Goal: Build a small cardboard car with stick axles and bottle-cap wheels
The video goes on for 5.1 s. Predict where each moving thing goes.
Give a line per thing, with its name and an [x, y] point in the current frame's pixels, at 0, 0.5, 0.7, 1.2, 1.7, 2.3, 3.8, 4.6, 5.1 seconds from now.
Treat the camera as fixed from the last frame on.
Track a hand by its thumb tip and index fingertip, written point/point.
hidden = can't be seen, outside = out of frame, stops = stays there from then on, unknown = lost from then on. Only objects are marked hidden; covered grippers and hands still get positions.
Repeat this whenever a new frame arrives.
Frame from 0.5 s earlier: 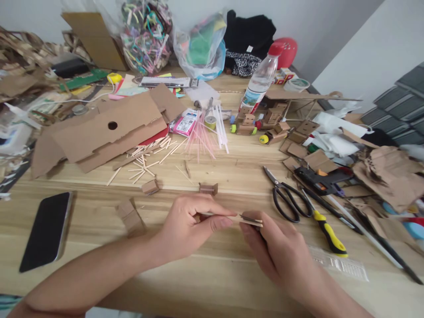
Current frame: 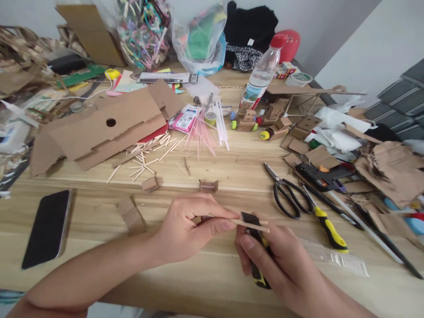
thin wooden stick: [240, 223] [246, 238] [240, 233] [242, 236] [240, 217] [240, 222] [253, 247] [255, 280] [244, 257]
black and yellow utility knife: [256, 247] [251, 240] [243, 234] [243, 232] [244, 219] [239, 218] hidden hidden hidden
left hand: [244, 222]/[243, 223] [242, 232]/[242, 241] [239, 228]/[235, 236] [243, 233]/[234, 238] [241, 213]/[237, 219] [243, 218]/[239, 222] [243, 236]/[232, 236] [247, 255]/[243, 257] [244, 252]/[229, 255]
right hand: [239, 228]/[246, 255] [238, 235]/[231, 246] [235, 232]/[233, 248] [235, 232]/[235, 252] [238, 217]/[235, 235] [243, 221]/[234, 229] [241, 236]/[232, 251] [219, 260]/[217, 257] unknown

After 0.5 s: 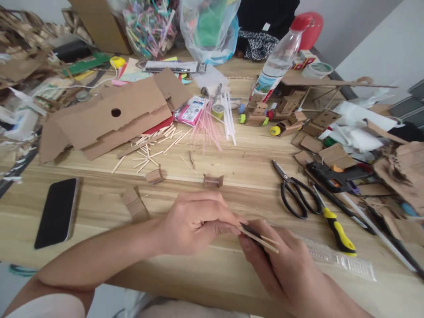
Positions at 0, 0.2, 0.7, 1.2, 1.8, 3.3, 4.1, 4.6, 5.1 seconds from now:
thin wooden stick: [252, 236] [245, 230] [248, 233] [246, 214] [245, 219] [259, 246] [259, 278] [249, 255] [259, 248]
black and yellow utility knife: [256, 238] [248, 231] [247, 229] [249, 216] [244, 214] hidden hidden hidden [242, 234]
left hand: [247, 229]/[247, 238] [245, 225]/[239, 233] [249, 231]/[238, 235] [248, 210]/[241, 216] [249, 216]/[244, 219] [249, 234]/[237, 233] [253, 253]/[247, 255] [249, 250]/[232, 251] [246, 234]/[230, 239]
right hand: [242, 232]/[234, 242] [239, 228]/[236, 244] [240, 229]/[238, 249] [243, 214]/[239, 231] [248, 218]/[238, 225] [245, 233]/[235, 247] [221, 255]/[219, 252] unknown

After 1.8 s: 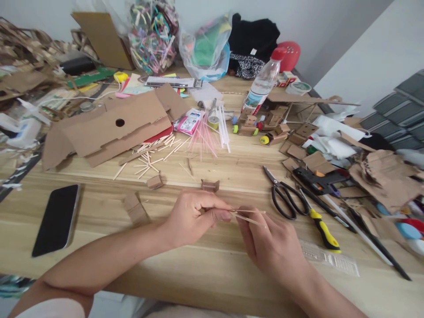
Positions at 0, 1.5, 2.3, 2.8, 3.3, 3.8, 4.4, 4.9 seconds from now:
thin wooden stick: [240, 216] [251, 238] [252, 265] [243, 246] [252, 239] [248, 233] [244, 207] [248, 215]
black and yellow utility knife: [238, 214] hidden hidden hidden [238, 232] [230, 227] [235, 210] [236, 214]
left hand: [243, 213]/[239, 218] [243, 227]/[233, 229] [246, 243]/[242, 246] [243, 239]/[229, 246] [240, 226]/[227, 236] [237, 220]/[228, 229] [244, 207]/[226, 216] [246, 213]/[226, 220]
right hand: [242, 216]/[234, 224] [240, 230]/[231, 244] [220, 253]/[218, 250] unknown

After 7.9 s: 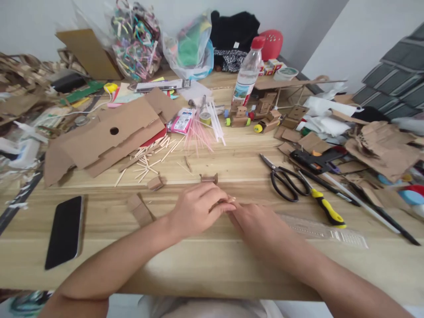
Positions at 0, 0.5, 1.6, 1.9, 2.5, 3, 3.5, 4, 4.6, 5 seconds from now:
thin wooden stick: [229, 201] [223, 202] [203, 262] [203, 263] [167, 258] [158, 265] [190, 241] stops
black and yellow utility knife: [248, 221] [267, 245] [211, 257] [212, 259] [245, 232] [226, 225] [213, 248] [209, 258] stops
thin wooden sliver: hidden hidden [208, 259] [211, 257] [148, 234] stops
left hand: [235, 203]/[226, 205] [217, 206]/[213, 217] [199, 258]/[201, 265] [201, 256]/[201, 266] [162, 253]/[163, 258] [151, 268]/[158, 269] [187, 241]/[193, 247] [190, 244]/[197, 247] stops
right hand: [236, 212]/[224, 213] [228, 211]/[223, 222] [234, 275]/[221, 279] [232, 271]/[222, 278] [239, 230]/[233, 228] [225, 230]/[212, 207] [208, 246]/[192, 228] [207, 258]/[187, 234] [206, 259]/[189, 239] [208, 260]/[190, 239]

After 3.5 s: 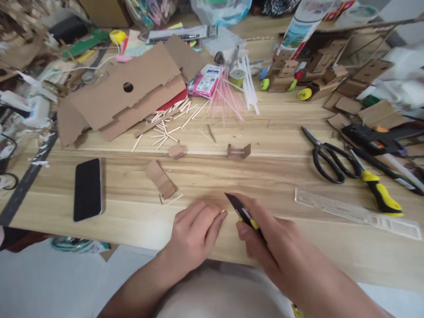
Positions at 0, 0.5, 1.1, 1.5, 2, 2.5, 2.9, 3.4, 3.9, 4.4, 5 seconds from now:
thin wooden stick: [223, 212] [226, 215] [226, 212] [226, 212] [227, 211] [252, 187] [238, 182] [237, 187] [233, 190] stops
black and yellow utility knife: [250, 221] [245, 230] [244, 228] [245, 230] [269, 241] [278, 215] [251, 193] [249, 198] [250, 199] [245, 196] [242, 195]
left hand: [220, 211]/[225, 217] [222, 215]/[229, 218] [223, 213]/[229, 219] [222, 214]/[230, 220] [240, 210]/[241, 216] [274, 187]/[263, 196] [251, 178]/[245, 191] [248, 184]/[242, 198] [245, 188]/[239, 201] [243, 186]/[237, 199] [246, 188]/[237, 200]
right hand: [243, 219]/[224, 199] [242, 230]/[218, 204] [239, 230]/[218, 209] [242, 232]/[219, 209] [244, 221]/[233, 227] [259, 199]/[230, 180] [245, 196]/[224, 179] [241, 203]/[219, 182] [241, 203]/[217, 178] [242, 201]/[217, 173] [233, 202]/[213, 172]

